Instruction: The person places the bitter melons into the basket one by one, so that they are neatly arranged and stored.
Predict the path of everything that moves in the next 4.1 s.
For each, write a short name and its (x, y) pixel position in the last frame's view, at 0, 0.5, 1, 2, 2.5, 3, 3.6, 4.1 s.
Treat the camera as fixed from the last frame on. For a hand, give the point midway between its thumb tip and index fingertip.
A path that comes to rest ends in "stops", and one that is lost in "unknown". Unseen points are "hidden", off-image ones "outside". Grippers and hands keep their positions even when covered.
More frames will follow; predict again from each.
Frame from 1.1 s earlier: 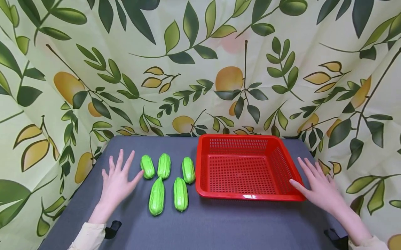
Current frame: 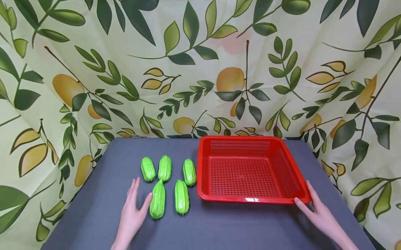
green bitter melon: (158, 200) (158, 200) (158, 200) (158, 199) (158, 199) (157, 198) (158, 190) (165, 179)
left hand: (145, 187) (151, 198) (154, 202) (157, 205) (158, 206) (156, 206) (155, 198) (162, 188)

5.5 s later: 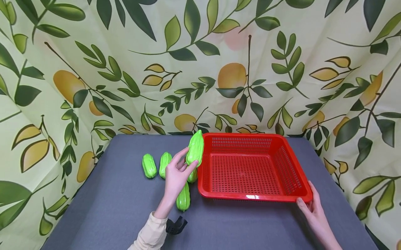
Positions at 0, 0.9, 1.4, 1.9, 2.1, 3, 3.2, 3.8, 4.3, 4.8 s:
green bitter melon: (195, 149) (211, 141) (217, 148) (218, 151) (218, 152) (218, 160) (217, 161) stops
left hand: (195, 156) (213, 144) (221, 149) (222, 151) (222, 152) (222, 160) (222, 162) (221, 170) (221, 163) (222, 149)

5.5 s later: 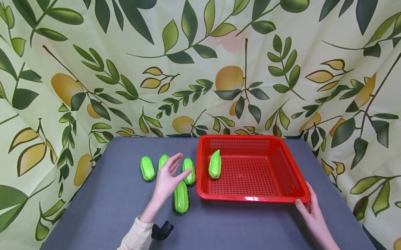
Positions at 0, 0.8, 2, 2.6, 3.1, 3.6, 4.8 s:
green bitter melon: (181, 197) (181, 197) (181, 197) (181, 195) (180, 196) (177, 192) (180, 170)
left hand: (188, 163) (176, 186) (180, 202) (182, 202) (181, 203) (176, 198) (181, 177)

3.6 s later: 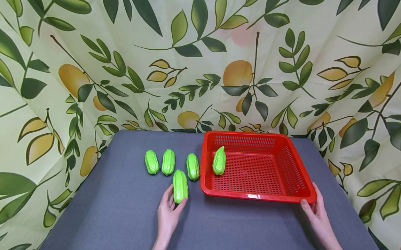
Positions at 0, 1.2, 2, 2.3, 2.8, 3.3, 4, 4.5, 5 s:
green bitter melon: (180, 187) (185, 165) (197, 149) (202, 143) (208, 136) (222, 130) (238, 132) (242, 139) (246, 148)
left hand: (180, 193) (185, 173) (197, 154) (202, 148) (210, 139) (223, 132) (241, 134) (246, 142) (249, 151)

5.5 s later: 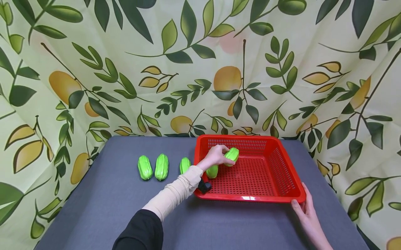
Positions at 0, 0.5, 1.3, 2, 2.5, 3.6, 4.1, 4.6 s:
green bitter melon: (231, 156) (226, 160) (225, 163) (228, 164) stops
left hand: (235, 158) (230, 160) (228, 166) (234, 166) (230, 167) (226, 151) (209, 148) (189, 150)

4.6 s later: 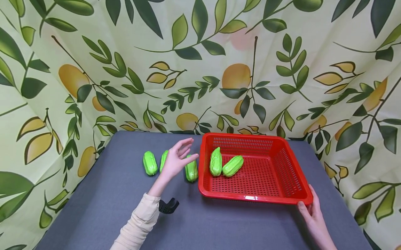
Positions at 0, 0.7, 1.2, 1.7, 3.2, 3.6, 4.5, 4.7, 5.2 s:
green bitter melon: (150, 163) (150, 163) (150, 163) (150, 163) (150, 163) (150, 163) (153, 156) (155, 153) (164, 149)
left hand: (196, 148) (170, 154) (156, 158) (148, 162) (149, 164) (149, 165) (151, 158) (154, 156) (164, 152)

